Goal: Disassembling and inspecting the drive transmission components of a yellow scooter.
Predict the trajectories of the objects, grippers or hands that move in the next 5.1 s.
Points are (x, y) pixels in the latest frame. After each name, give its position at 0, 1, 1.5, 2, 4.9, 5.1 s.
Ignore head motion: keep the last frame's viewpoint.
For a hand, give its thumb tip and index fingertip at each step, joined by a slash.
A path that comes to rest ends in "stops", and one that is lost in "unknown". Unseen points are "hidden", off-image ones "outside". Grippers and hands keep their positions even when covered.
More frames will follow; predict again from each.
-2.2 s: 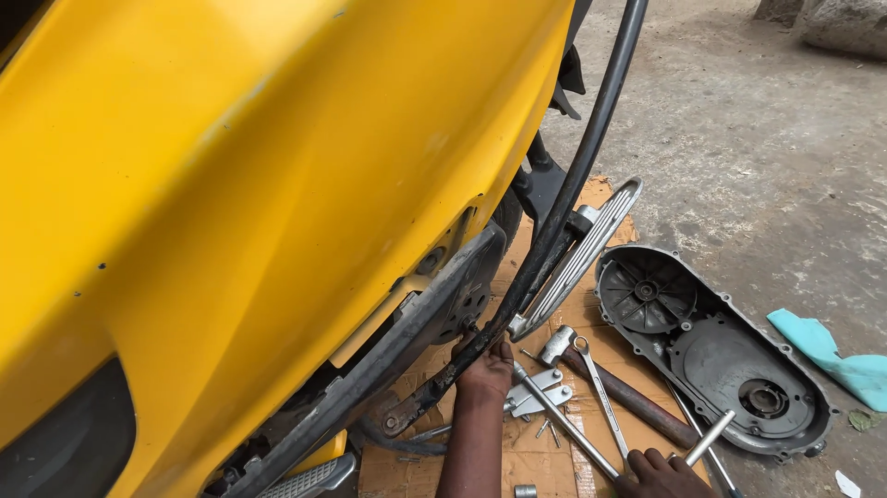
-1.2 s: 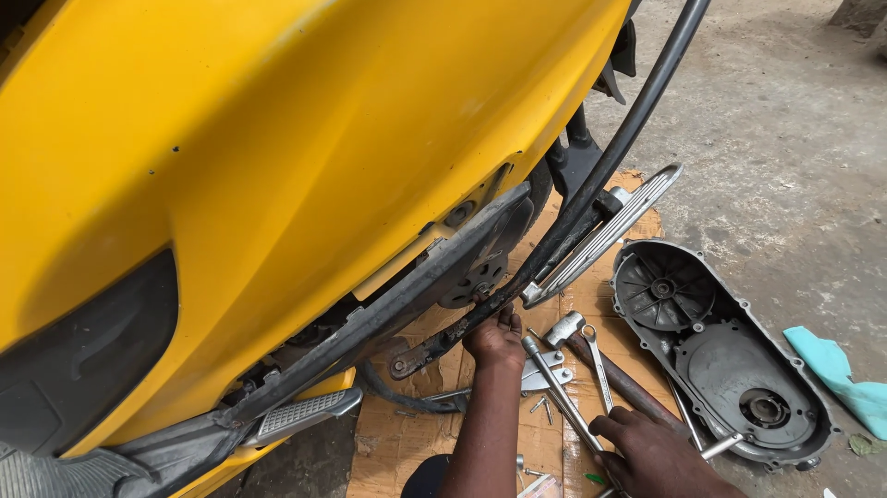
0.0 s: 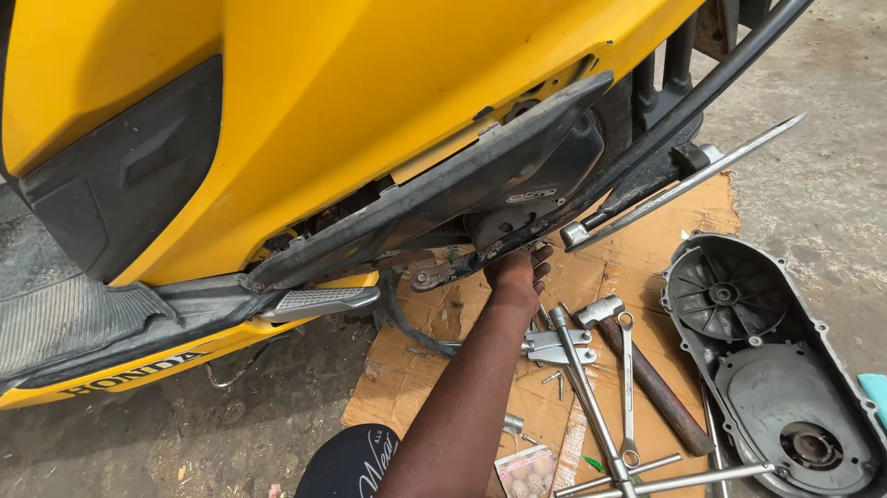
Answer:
right hand: (759, 452)/(766, 422) (585, 466)/(585, 439) unknown

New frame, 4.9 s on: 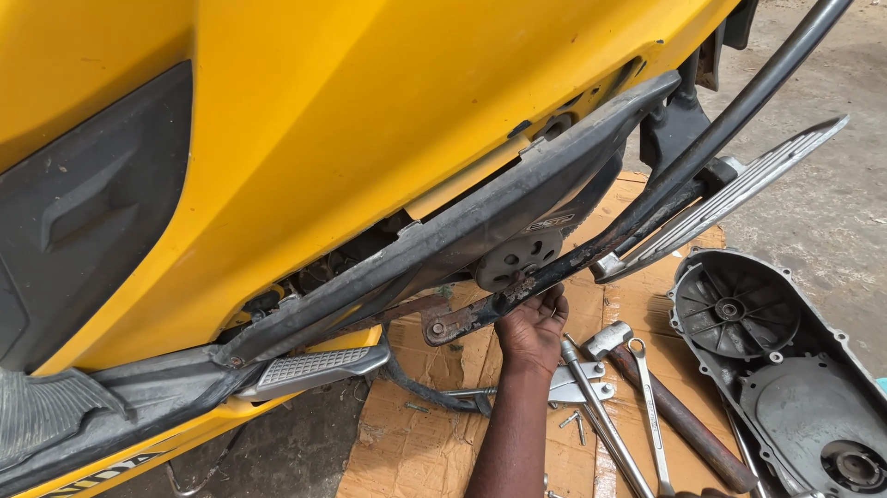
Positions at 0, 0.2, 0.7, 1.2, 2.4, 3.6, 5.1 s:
grey clutch bell with holes: (518, 260) (518, 260) (520, 261) (519, 266) (521, 262) (559, 339) hidden
left hand: (516, 274)/(530, 272) (533, 280)/(524, 275) (475, 301)/(507, 288) (471, 297)/(506, 285) (482, 303)/(519, 290) (517, 327)/(522, 326) (494, 236)/(472, 236)
right hand: outside (609, 428)/(604, 401) (533, 275)/(530, 295) (537, 299)/(543, 287) (539, 289)/(548, 285) (585, 322)/(567, 313) (533, 224)/(540, 223)

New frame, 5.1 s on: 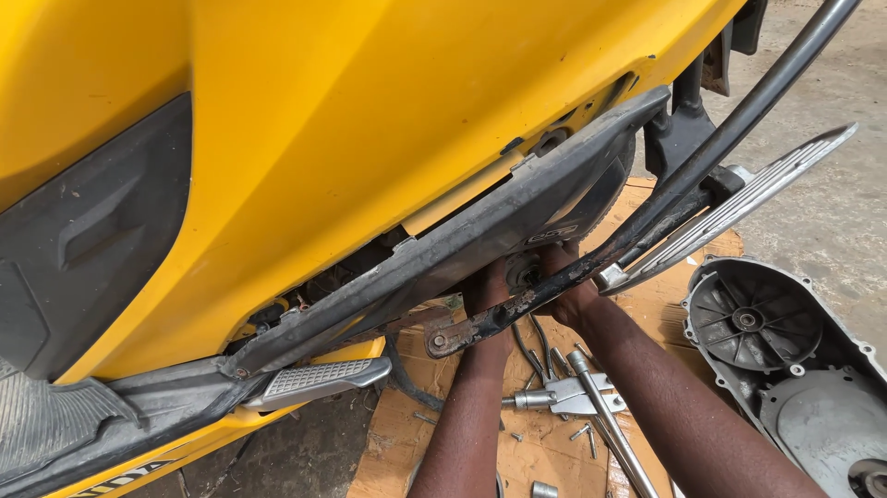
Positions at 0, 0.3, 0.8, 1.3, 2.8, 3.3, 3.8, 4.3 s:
left hand: (497, 249)/(477, 247) (512, 257)/(490, 249) (514, 267)/(472, 250) (478, 243)/(454, 244) (475, 253)/(468, 251) (477, 252)/(474, 243) (481, 249)/(481, 249) (468, 245)/(463, 245)
right hand: (538, 234)/(546, 233) (541, 241)/(543, 243) (534, 242)/(552, 225) (526, 236)/(565, 204) (556, 218)/(557, 226) (560, 216)/(556, 217) (564, 216)/(553, 226) (564, 212)/(547, 220)

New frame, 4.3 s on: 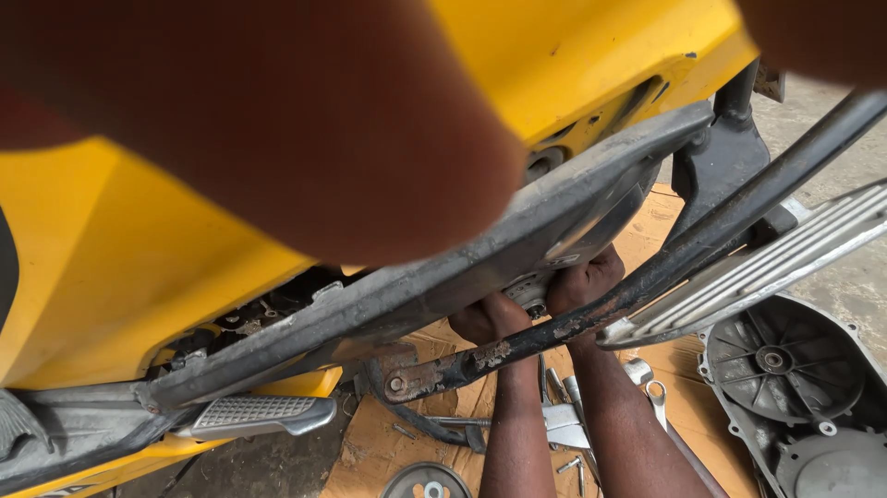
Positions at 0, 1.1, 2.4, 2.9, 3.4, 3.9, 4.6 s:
clutch and driven pulley assembly: (528, 292) (529, 275) (555, 280) (554, 313) (510, 407) (492, 390) (465, 405)
black toothed drive belt: hidden (404, 300) (404, 300) (404, 300) (404, 300) (394, 354) (393, 362)
left hand: (469, 263)/(464, 260) (470, 260)/(467, 250) (506, 246)/(493, 252) (488, 279)/(496, 280) (444, 360)/(450, 345) (482, 359)/(446, 355) (459, 371)/(423, 375)
right hand: (585, 236)/(564, 243) (579, 227)/(571, 222) (580, 241)/(582, 236) (617, 256)/(602, 284) (577, 364)/(577, 395) (544, 339)/(547, 379) (498, 356)/(509, 386)

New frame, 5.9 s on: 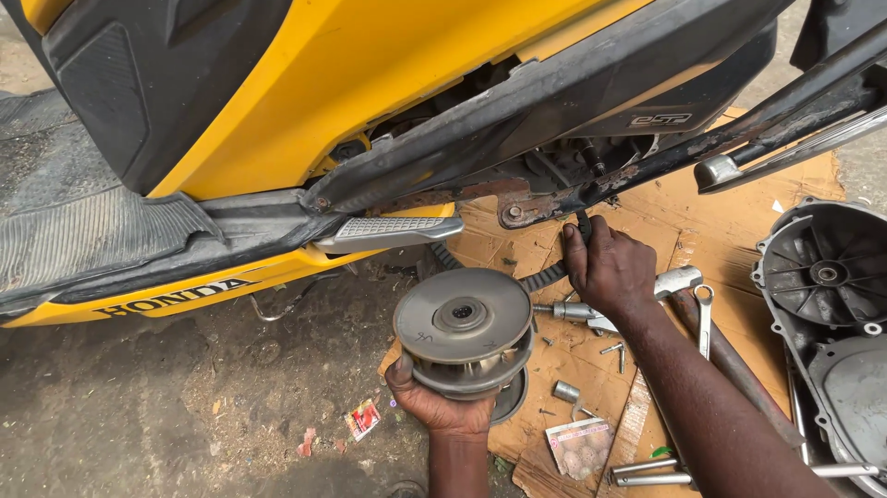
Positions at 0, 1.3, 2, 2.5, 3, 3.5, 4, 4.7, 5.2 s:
clutch and driven pulley assembly: (463, 336) (389, 380) (337, 379) (356, 334) stops
black toothed drive belt: (543, 277) (526, 252) (514, 273) (538, 255) (595, 206) (561, 236) (566, 228) (510, 262) (493, 294)
left hand: (403, 356)/(430, 307) (340, 396)/(381, 362) (391, 338)/(346, 320) (455, 221)/(432, 222) (436, 211)/(421, 205) (435, 206)/(436, 203) (435, 201)/(413, 191) (411, 246)/(398, 228) (411, 242)/(394, 232)
right hand: (568, 230)/(588, 242) (551, 230)/(589, 229) (547, 263)/(568, 265) (591, 246)/(597, 232) (578, 246)/(599, 224) (590, 229)/(594, 232) (600, 198)/(613, 190) (517, 172)/(514, 160) (490, 182)/(481, 175)

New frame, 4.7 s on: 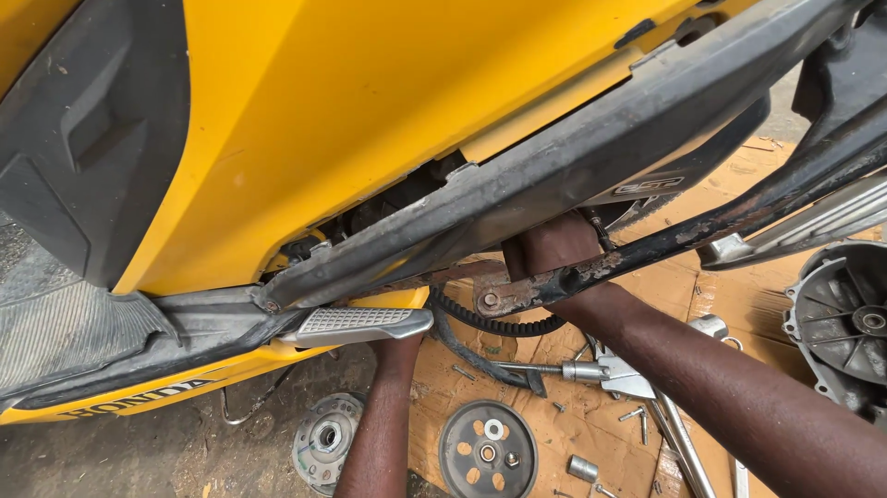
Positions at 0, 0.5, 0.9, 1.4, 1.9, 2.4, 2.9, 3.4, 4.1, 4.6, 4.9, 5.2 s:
black toothed drive belt: (510, 328) (494, 364) (501, 373) (520, 391) (500, 440) (453, 419) (473, 389) (483, 382) (473, 408) (514, 339) (510, 329) (499, 330)
left hand: (410, 304)/(396, 285) (407, 304)/(390, 292) (389, 293)/(386, 280) (384, 279)/(389, 267) (399, 278)/(390, 268) (388, 274)/(387, 260) (366, 278)/(381, 258) (369, 271)/(378, 256) (417, 271)/(412, 265) (428, 292)/(418, 291) (465, 335)/(440, 328) (414, 308)/(388, 297)
right hand: (507, 242)/(503, 228) (483, 244)/(475, 235) (482, 269)/(474, 256) (471, 277)/(463, 260) (453, 273)/(443, 254) (439, 257)/(433, 227) (432, 248)/(427, 237) (467, 234)/(451, 233) (446, 270)/(439, 234) (502, 248)/(493, 226) (553, 274)/(547, 240) (536, 285)/(534, 222)

